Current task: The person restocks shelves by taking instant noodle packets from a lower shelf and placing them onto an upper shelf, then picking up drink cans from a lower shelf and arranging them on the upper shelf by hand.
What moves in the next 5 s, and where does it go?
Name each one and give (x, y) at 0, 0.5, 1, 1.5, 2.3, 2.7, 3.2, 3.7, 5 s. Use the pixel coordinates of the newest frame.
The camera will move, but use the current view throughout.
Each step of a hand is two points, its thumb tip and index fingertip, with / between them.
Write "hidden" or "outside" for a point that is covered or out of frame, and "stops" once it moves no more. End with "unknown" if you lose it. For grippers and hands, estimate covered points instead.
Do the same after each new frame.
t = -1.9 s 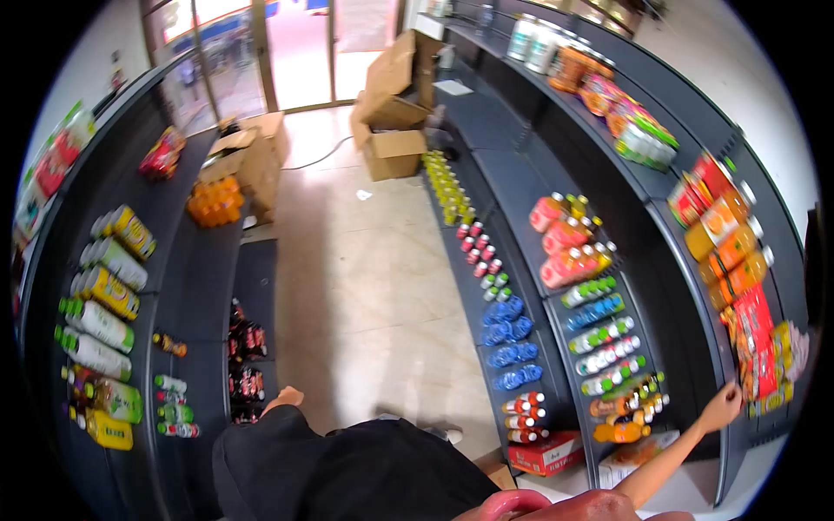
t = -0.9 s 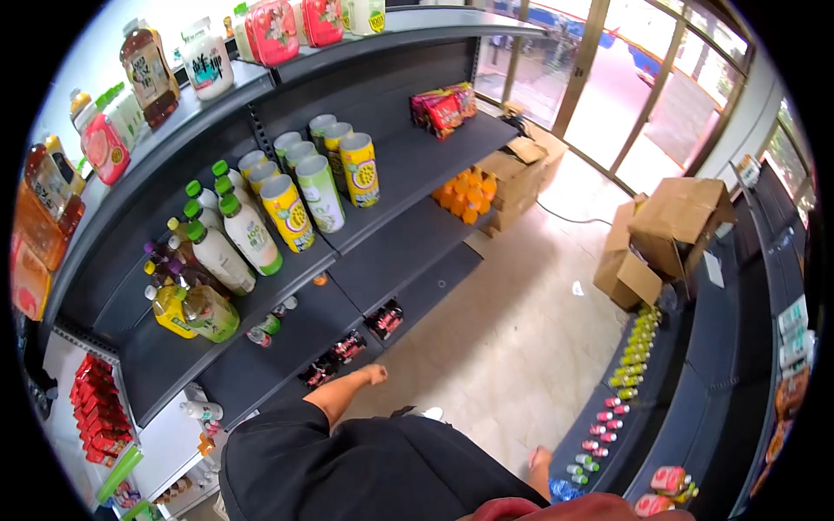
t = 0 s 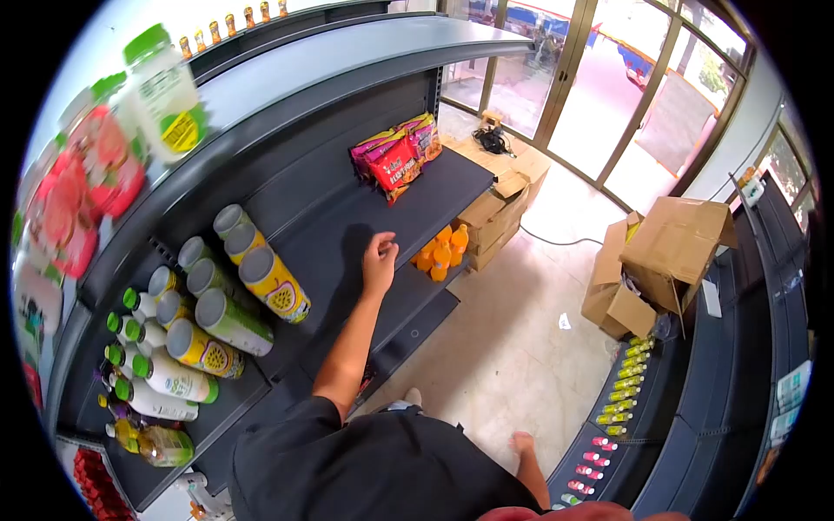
red instant noodle packet: (395, 168) (395, 168) (395, 168) (398, 183) (471, 365) (516, 471) outside outside hidden
left hand: (396, 246)/(394, 238) (402, 210)/(397, 199) (410, 199)/(401, 191) (407, 195)/(380, 190) (485, 380)/(467, 383) (541, 472)/(531, 486) outside outside unknown
right hand: (512, 432)/(509, 431) (513, 365)/(514, 363) (439, 175)/(440, 163) (417, 180)/(419, 164) (483, 347)/(478, 341) (509, 447)/(501, 451) (496, 518)/outside outside unknown

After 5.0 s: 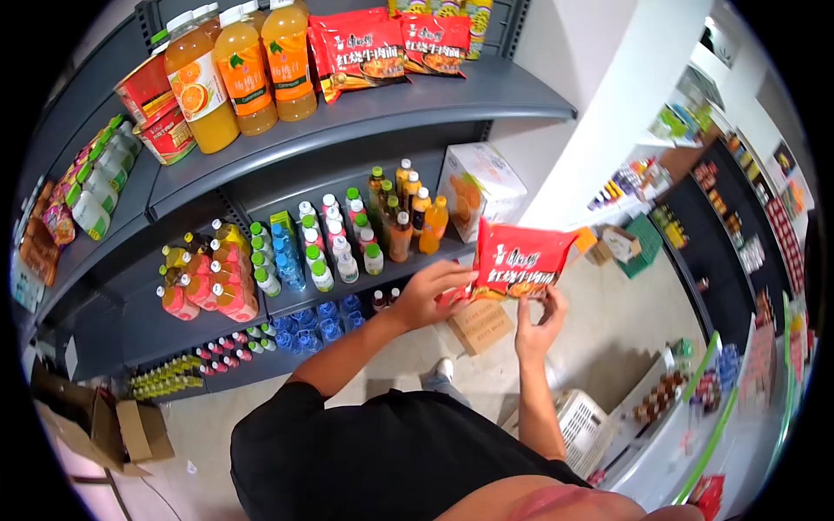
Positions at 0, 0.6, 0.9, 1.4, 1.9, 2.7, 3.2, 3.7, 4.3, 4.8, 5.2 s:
red instant noodle packet: (520, 263) (474, 40) (448, 46) (448, 45) (444, 42) (438, 47) (438, 47) (438, 47) hidden hidden hidden
left hand: (464, 300)/(475, 273) (457, 70)/(449, 44) (443, 73)/(431, 57) (459, 83)/(457, 61) (456, 88)/(452, 60) (469, 266)/(468, 262) (432, 501)/(431, 503) (430, 468)/(426, 465) outside outside outside
right hand: (522, 299)/(546, 288) (493, 74)/(501, 53) (472, 79)/(475, 60) (467, 85)/(471, 62) (465, 90)/(464, 61) (489, 291)/(488, 286) (510, 398)/(516, 391) (427, 411)/(433, 407) (353, 423)/(355, 415) (285, 504)/(285, 496) (274, 516)/(275, 510)

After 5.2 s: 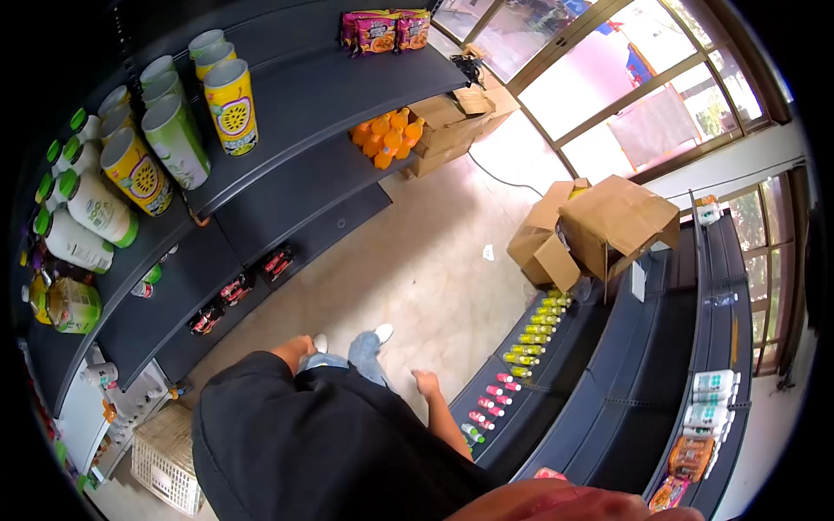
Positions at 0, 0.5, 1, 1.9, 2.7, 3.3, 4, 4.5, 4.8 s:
purple instant noodle packet: (412, 31) (412, 31) (412, 31) (419, 32) (419, 38) (422, 41) (415, 175) (452, 279) (458, 287)
left hand: (317, 351)/(313, 346) (359, 268)/(355, 270) (446, 82)/(447, 77) (429, 44)/(418, 39) (432, 42)/(416, 37) (434, 44)/(423, 37) (443, 176)/(403, 178) (457, 261)/(440, 287) (461, 266)/(447, 298)
right hand: (410, 372)/(410, 375) (440, 346)/(442, 350) (469, 252)/(470, 256) (482, 138)/(482, 143) (434, 51)/(434, 32) (430, 61)/(434, 29) (440, 184)/(406, 152) (468, 256)/(440, 275) (469, 262)/(445, 290)

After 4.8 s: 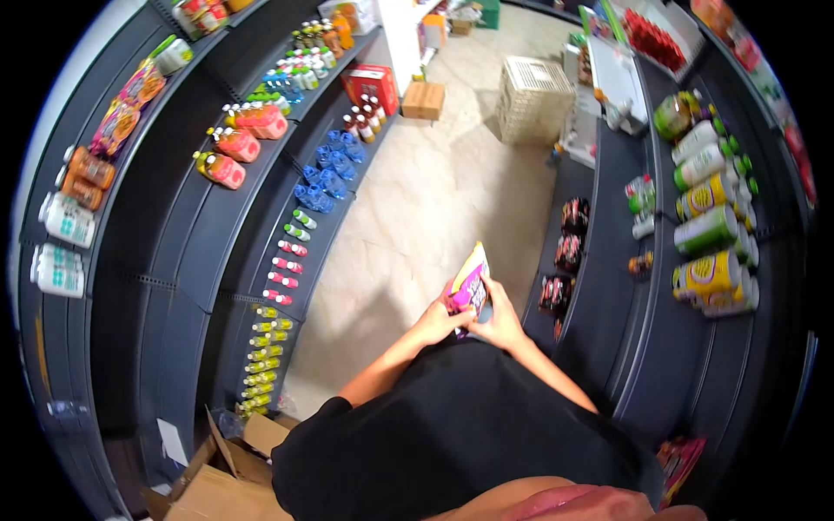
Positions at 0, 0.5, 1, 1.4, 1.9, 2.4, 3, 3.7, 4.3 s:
purple instant noodle packet: (468, 288) (530, 212) (570, 177) (552, 122) (504, 82) (448, 31) outside outside outside
left hand: (473, 313)/(466, 278) (528, 239)/(516, 210) (564, 206)/(551, 179) (550, 146)/(535, 130) (503, 105)/(495, 92) (459, 47)/(450, 48) (377, 7)/(366, 9) outside outside
right hand: (467, 322)/(483, 273) (518, 251)/(534, 206) (554, 206)/(570, 174) (541, 152)/(557, 128) (505, 106)/(515, 93) (457, 43)/(453, 34) outside outside outside

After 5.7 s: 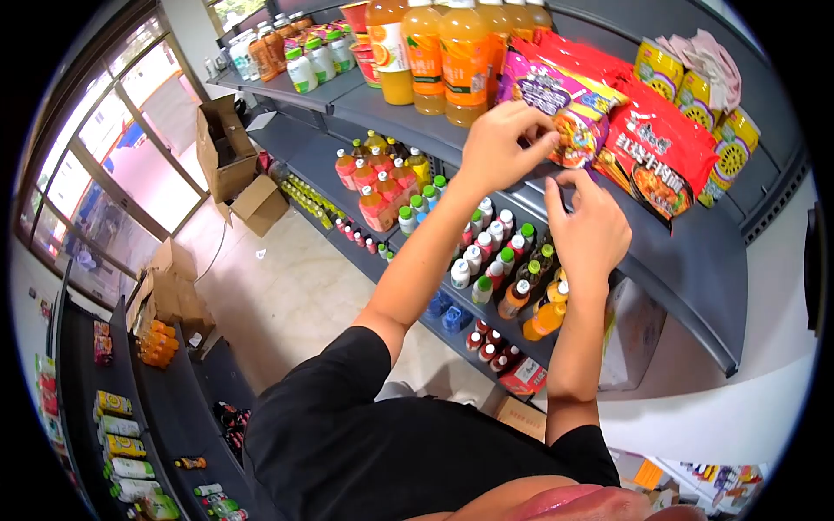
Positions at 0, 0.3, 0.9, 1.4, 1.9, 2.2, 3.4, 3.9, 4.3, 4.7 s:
purple instant noodle packet: (558, 107) (529, 102) stops
left hand: (554, 142)/(545, 135) (453, 258)/(448, 259) (329, 436)/(329, 432) (317, 439)/(316, 432) (310, 438)/(313, 436) (282, 386)/(282, 385) (184, 333)/(184, 333) (106, 325)/(105, 326) (102, 341)/(101, 354) (105, 338)/(104, 350)
right hand: (554, 183)/(566, 188) (556, 184)/(566, 190) (169, 292)/(194, 262) (132, 276)/(147, 260) (128, 248)/(136, 228) (131, 204)/(136, 193) (97, 207)/(89, 204) (112, 232)/(113, 235) (130, 299)/(129, 300) (105, 324)/(101, 323)

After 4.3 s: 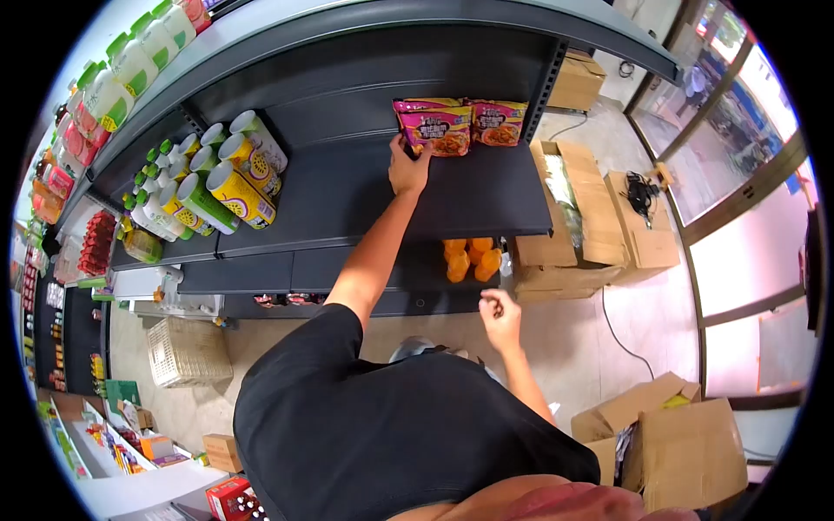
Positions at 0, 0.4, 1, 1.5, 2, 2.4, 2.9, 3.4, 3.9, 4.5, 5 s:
purple instant noodle packet: (435, 132) (438, 138) (455, 154) (454, 155) (447, 307) (342, 384) (280, 431) (216, 445) (200, 494) outside hidden
left hand: (431, 145)/(401, 135) (441, 152)/(416, 142) (449, 165)/(437, 152) (456, 170)/(440, 155) (434, 336)/(423, 306) (335, 408)/(319, 390) (275, 454)/(277, 445) (222, 460)/(218, 459) (205, 499)/(209, 504) outside unknown
right hand: (482, 301)/(484, 294) (482, 160)/(492, 144) (466, 162)/(487, 147) (464, 171)/(484, 155) (447, 327)/(463, 302) (351, 397)/(347, 376) (285, 436)/(278, 418) (218, 441)/(213, 431) (196, 486)/(189, 482) (140, 514)/(133, 510) unknown

